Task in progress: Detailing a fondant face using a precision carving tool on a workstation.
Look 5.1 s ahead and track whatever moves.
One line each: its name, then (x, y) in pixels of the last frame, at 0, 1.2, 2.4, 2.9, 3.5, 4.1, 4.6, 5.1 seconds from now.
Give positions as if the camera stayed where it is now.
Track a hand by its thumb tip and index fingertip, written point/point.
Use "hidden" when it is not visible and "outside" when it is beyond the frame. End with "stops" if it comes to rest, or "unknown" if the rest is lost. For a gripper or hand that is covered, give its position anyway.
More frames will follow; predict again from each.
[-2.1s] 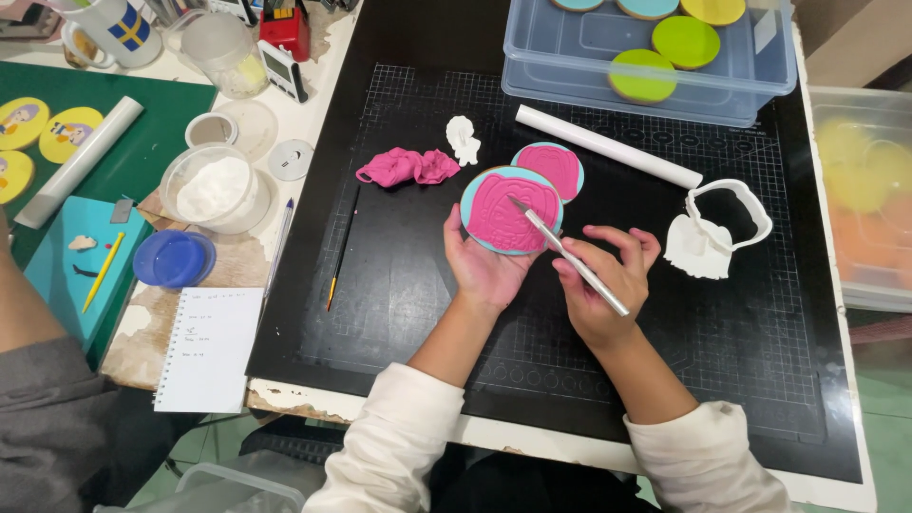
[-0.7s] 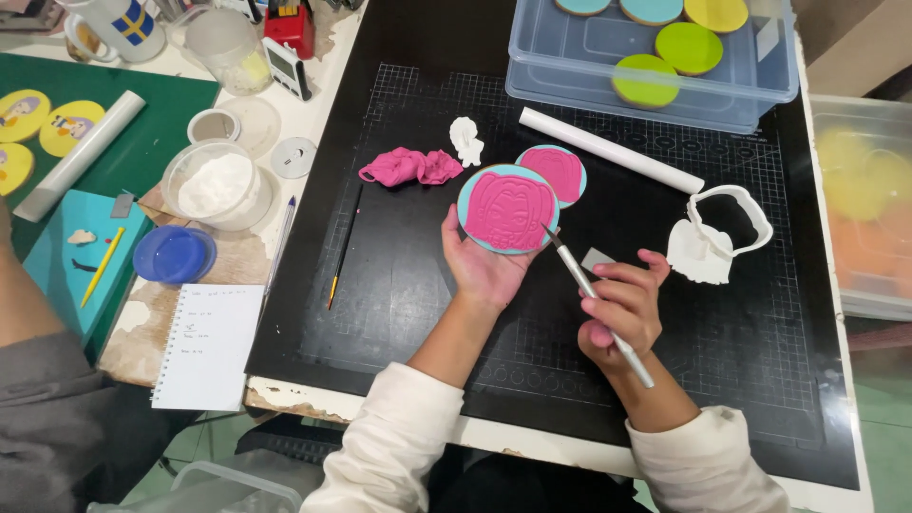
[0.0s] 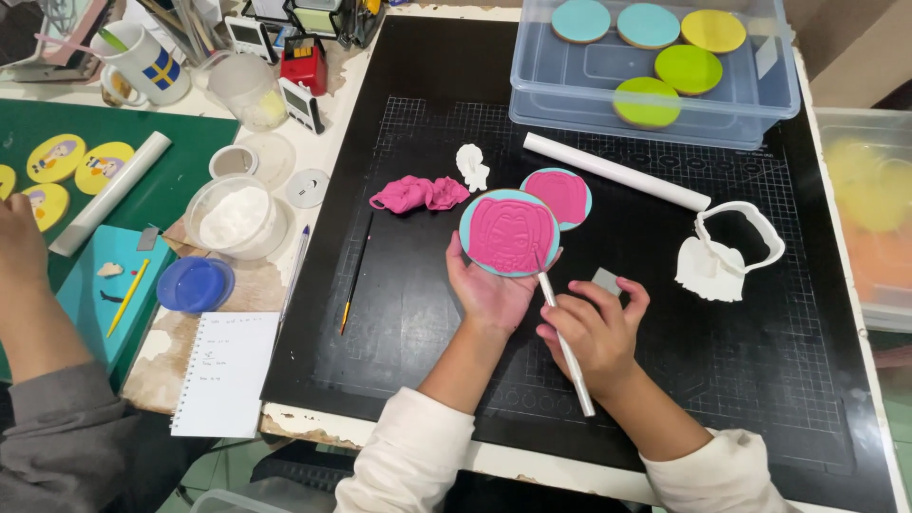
silver craft knife: (561, 336) (545, 328) (543, 326) (544, 333) (550, 341) (534, 332) (558, 355) (570, 349)
right hand: (537, 326)/(544, 308) (520, 326)/(526, 307) (519, 327)/(526, 309) (518, 335)/(527, 313) (524, 335)/(526, 319) (515, 327)/(516, 317) (539, 350)/(535, 341) (552, 344)/(545, 337)

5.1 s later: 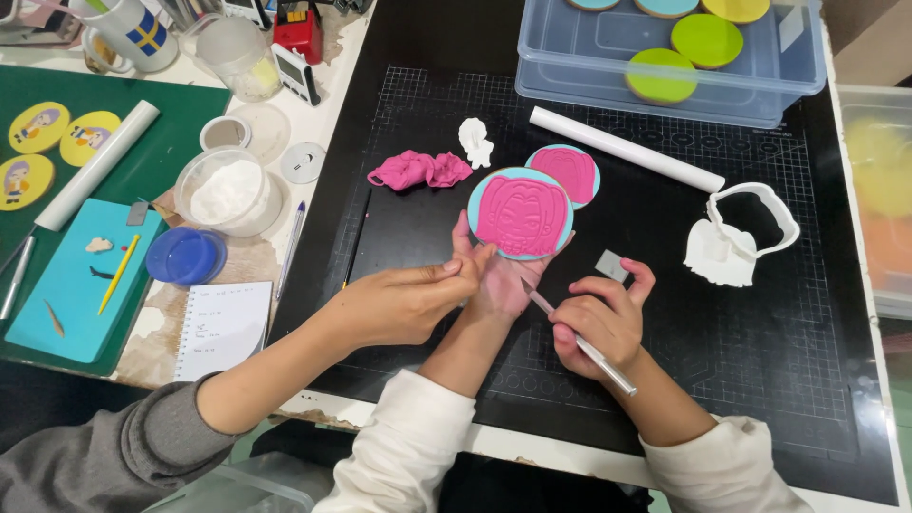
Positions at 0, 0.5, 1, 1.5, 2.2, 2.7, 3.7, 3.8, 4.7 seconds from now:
silver craft knife: (577, 335) (599, 311) (598, 314) (599, 312) (599, 314) (601, 311) (606, 272) (606, 272) (597, 287)
right hand: (559, 331)/(551, 323) (579, 317)/(567, 297) (579, 314)/(567, 302) (584, 308)/(571, 298) (574, 310)/(567, 300) (574, 305)/(570, 297) (583, 276)/(587, 256) (583, 277)/(587, 257) (574, 290)/(577, 272)

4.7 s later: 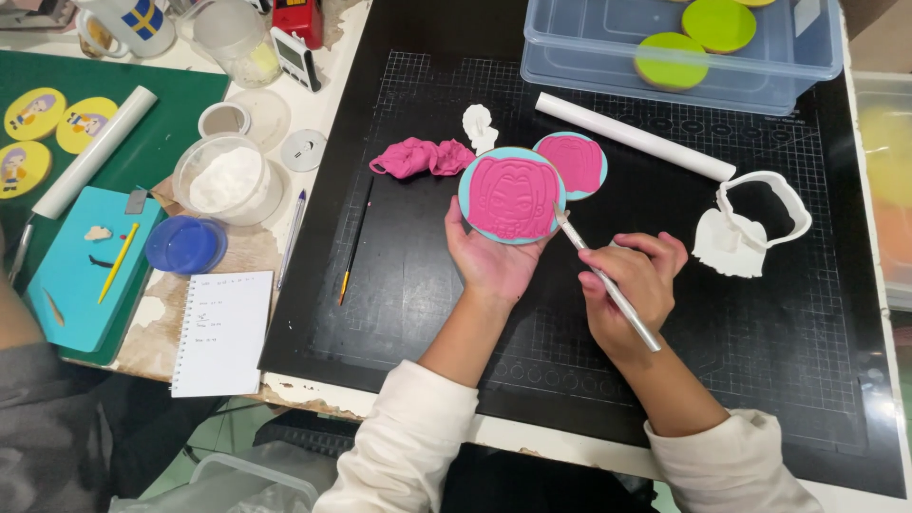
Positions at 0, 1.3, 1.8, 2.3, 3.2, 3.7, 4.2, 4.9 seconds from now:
round blue cookie with pink fondant face: (512, 195) (501, 191) (501, 192) (503, 193) (509, 194) (528, 198) stops
silver craft knife: (604, 278) (589, 291) (584, 293) (577, 298) (573, 299) (516, 306) (512, 296) (514, 294)
left hand: (452, 194)/(503, 170) (440, 195)/(490, 168) (441, 195)/(489, 168) (440, 195)/(491, 171) (448, 194)/(500, 173) (467, 192)/(519, 177) (478, 196)/(519, 178) (472, 193)/(511, 181)
right hand: (581, 281)/(583, 262) (562, 291)/(563, 273) (556, 296)/(558, 275) (549, 299)/(548, 281) (545, 300)/(545, 281) (504, 302)/(503, 291) (496, 301)/(496, 275) (495, 298)/(500, 275)

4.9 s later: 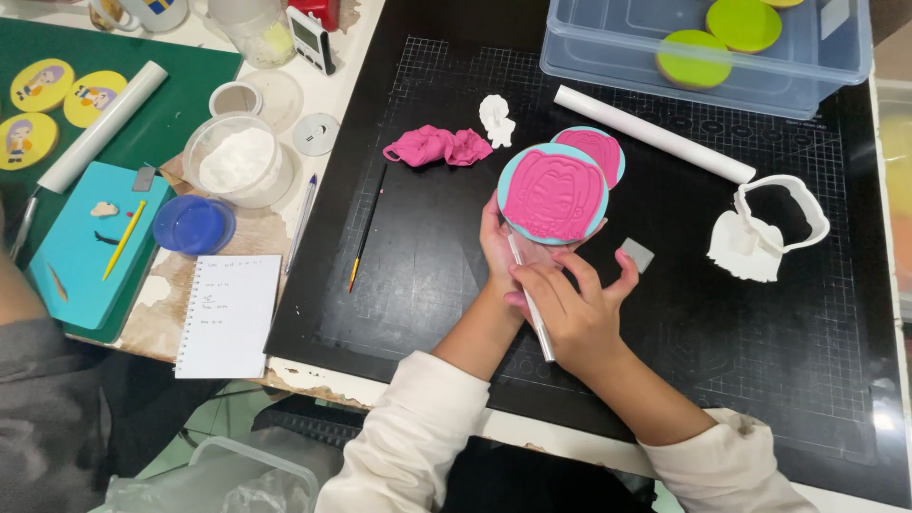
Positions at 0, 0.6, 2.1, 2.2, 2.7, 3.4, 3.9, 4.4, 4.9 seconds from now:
silver craft knife: (529, 291) (528, 292) (533, 296) (533, 296) (533, 296) (533, 295) (605, 255) (600, 229) (589, 226)
left hand: (492, 187)/(533, 176) (501, 183)/(541, 176) (498, 186)/(543, 180) (497, 185)/(543, 177) (498, 184)/(543, 178) (499, 181)/(543, 178) (501, 190)/(546, 185) (508, 195)/(553, 179) (506, 194)/(553, 180)
right hand: (510, 295)/(516, 271) (510, 297)/(515, 270) (513, 300)/(518, 271) (513, 300)/(518, 271) (514, 300)/(518, 271) (512, 301)/(519, 270) (585, 252)/(589, 238) (560, 233)/(567, 215) (552, 224)/(558, 214)

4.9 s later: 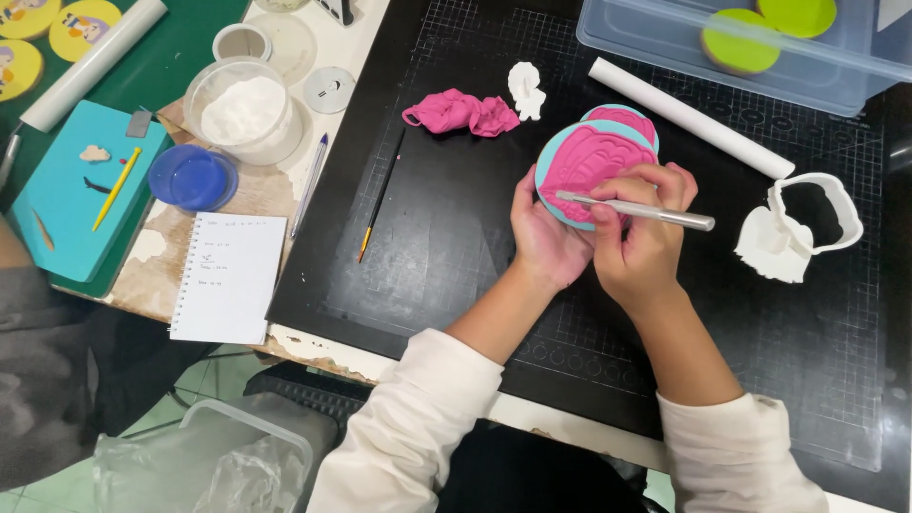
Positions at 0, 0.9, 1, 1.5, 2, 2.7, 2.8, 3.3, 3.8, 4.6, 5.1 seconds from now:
silver craft knife: (631, 208) (630, 208) (630, 208) (639, 208) (629, 219) (631, 222) (636, 220) stops

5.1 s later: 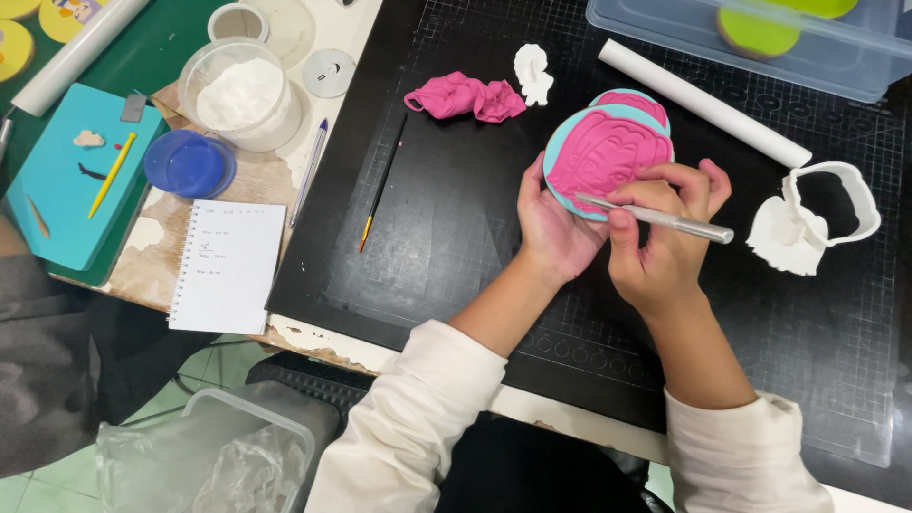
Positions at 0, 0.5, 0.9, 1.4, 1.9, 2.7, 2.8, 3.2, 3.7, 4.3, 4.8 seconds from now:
silver craft knife: (650, 215) (656, 215) (661, 214) (668, 214) (678, 209) (723, 206) (750, 207) (750, 227) (715, 227) (774, 261) (716, 246)
left hand: (542, 150)/(594, 145) (540, 149)/(595, 147) (539, 150)/(596, 143) (541, 151)/(595, 144) (543, 151)/(596, 143) (545, 195)/(576, 189) (551, 289)/(519, 297) (563, 287)/(528, 304) (572, 283)/(537, 305) (557, 272)/(534, 289) (557, 271)/(528, 291)
right hand: (607, 209)/(617, 196) (613, 208)/(621, 199) (622, 207)/(625, 200) (629, 205)/(631, 198) (637, 201)/(638, 194) (700, 196)/(699, 180) (731, 201)/(731, 181) (731, 196)/(748, 204) (695, 208)/(708, 194) (740, 235)/(731, 220) (680, 220)/(707, 220)

